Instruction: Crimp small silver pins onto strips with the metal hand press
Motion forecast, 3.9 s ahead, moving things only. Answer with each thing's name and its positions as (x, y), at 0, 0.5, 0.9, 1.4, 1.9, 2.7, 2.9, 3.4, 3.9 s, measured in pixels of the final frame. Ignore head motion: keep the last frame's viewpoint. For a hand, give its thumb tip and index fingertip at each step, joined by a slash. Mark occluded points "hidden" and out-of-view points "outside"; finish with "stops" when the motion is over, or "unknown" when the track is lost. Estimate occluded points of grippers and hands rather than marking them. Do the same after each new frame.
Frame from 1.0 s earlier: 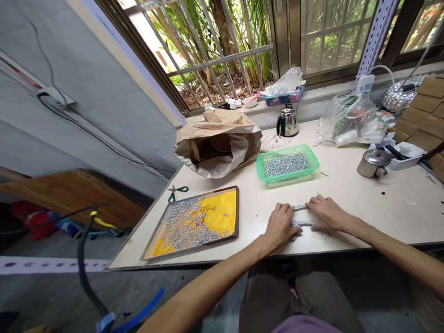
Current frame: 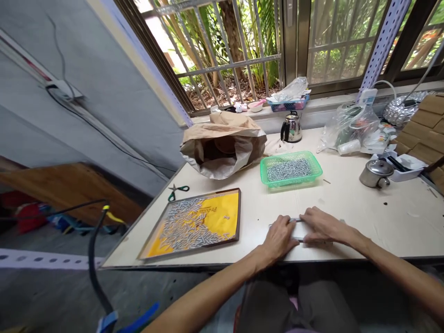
metal hand press pliers: (299, 229) (278, 238) (273, 234) (275, 234) stops
left hand: (298, 239)/(297, 228) (314, 264)/(314, 248) (239, 228)/(245, 224) (236, 215)/(235, 210) (214, 214)/(218, 216) (201, 214)/(195, 218) (222, 223)/(217, 222) (276, 242)/(270, 245) (276, 242)/(267, 248)
right hand: (305, 238)/(302, 225) (285, 224)/(281, 226) (261, 229)/(261, 235) (262, 190)/(260, 190) (205, 211)/(209, 215) (217, 213)/(217, 213) (246, 225)/(245, 215) (290, 242)/(282, 239) (279, 243)/(272, 237)

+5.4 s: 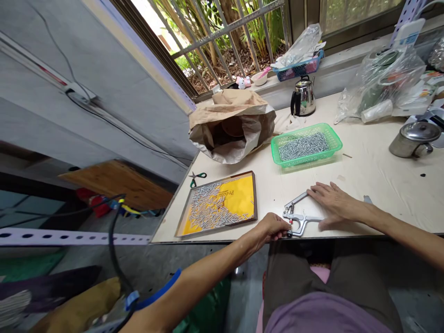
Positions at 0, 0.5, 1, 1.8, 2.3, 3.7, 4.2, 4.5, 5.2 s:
metal hand press pliers: (298, 215) (298, 214) (299, 216) (301, 217) (319, 211) (298, 207) stops
left hand: (293, 227)/(287, 231) (296, 226)/(288, 228) (297, 229)/(288, 233) (289, 223)/(286, 232) (315, 223)/(315, 201) (273, 213)/(280, 210) (251, 201)/(254, 207) (275, 209)/(277, 209) (290, 220)/(287, 225)
right hand: (316, 226)/(305, 192) (317, 224)/(305, 193) (319, 226)/(306, 195) (322, 224)/(314, 204) (326, 226)/(317, 204) (285, 210)/(286, 217) (295, 154)/(290, 145) (315, 217)/(312, 216) (321, 215)/(316, 221)

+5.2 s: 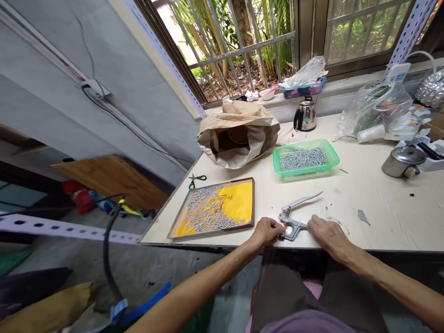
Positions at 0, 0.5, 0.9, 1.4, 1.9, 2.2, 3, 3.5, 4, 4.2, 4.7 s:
metal hand press pliers: (294, 219) (293, 224) (293, 224) (293, 225) (304, 221) (311, 221) (294, 220) (288, 227) (289, 225) stops
left hand: (286, 229)/(283, 234) (286, 236)/(284, 239) (290, 238)/(283, 240) (291, 235)/(283, 240) (303, 235)/(303, 213) (308, 235)/(308, 213) (316, 234)/(317, 221) (324, 243)/(325, 232) (319, 242)/(320, 232) (266, 216)/(269, 220) (242, 220)/(242, 224)
right hand: (317, 226)/(312, 232) (313, 229)/(311, 233) (311, 233)/(307, 227) (312, 234)/(302, 206) (314, 232)/(307, 215) (319, 235)/(314, 217) (316, 226)/(312, 206) (291, 215)/(287, 217) (272, 200)/(269, 206) (288, 160)/(286, 156) (300, 229)/(299, 230)

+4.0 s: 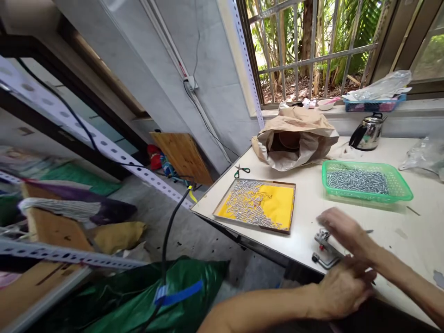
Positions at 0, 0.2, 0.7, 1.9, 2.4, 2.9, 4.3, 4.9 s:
left hand: (370, 288)/(370, 275) (307, 231)/(308, 235) (278, 224)/(276, 227) (321, 259)/(314, 260) (319, 261)/(314, 262) (323, 261)/(314, 263) (359, 273)/(362, 254) outside/(366, 321)
right hand: (325, 218)/(319, 223) (353, 180)/(347, 175) (345, 260)/(341, 260) (352, 264)/(346, 270) (345, 264)/(340, 257) (350, 268)/(343, 233) (363, 256)/(356, 236) (315, 247)/(316, 251)

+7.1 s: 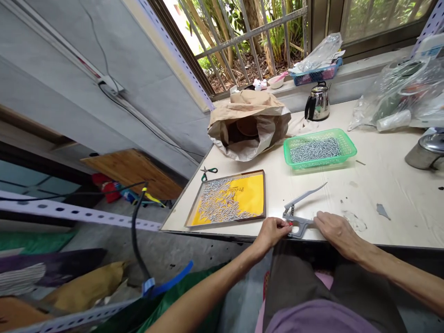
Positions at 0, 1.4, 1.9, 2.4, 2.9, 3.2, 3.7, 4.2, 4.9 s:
metal hand press pliers: (298, 216) (309, 214) (315, 213) (300, 218) (300, 213) (294, 219) (293, 216) (297, 216) (297, 216)
left hand: (292, 227)/(290, 233) (308, 226)/(306, 212) (317, 219)/(312, 216) (335, 243)/(334, 227) (318, 248)/(317, 234) (249, 208)/(252, 210) (246, 205)/(249, 208) (290, 225)/(287, 228) (294, 227)/(288, 230)
right hand: (325, 221)/(319, 230) (321, 225)/(319, 208) (321, 216)/(320, 218) (323, 196)/(318, 193) (286, 224)/(289, 229) (284, 179)/(278, 178) (307, 214)/(305, 214) (315, 221)/(314, 230) (311, 220)/(312, 227)

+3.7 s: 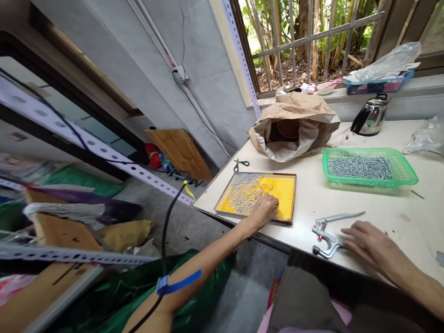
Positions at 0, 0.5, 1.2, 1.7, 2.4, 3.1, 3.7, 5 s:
metal hand press pliers: (331, 235) (332, 236) (331, 236) (330, 236) (329, 237) (352, 241) (350, 237) (336, 228)
left hand: (274, 207)/(277, 211) (321, 242)/(315, 244) (323, 245)/(315, 247) (321, 247)/(315, 250) (318, 245)/(312, 253) (348, 257)/(349, 232) (355, 241)/(346, 238) (327, 234)/(329, 238)
right hand: (344, 237)/(340, 235) (351, 248)/(347, 257) (344, 244)/(344, 252) (344, 244)/(341, 249) (347, 251)/(340, 219) (359, 258)/(356, 236) (360, 239)/(361, 246) (333, 176)/(327, 177)

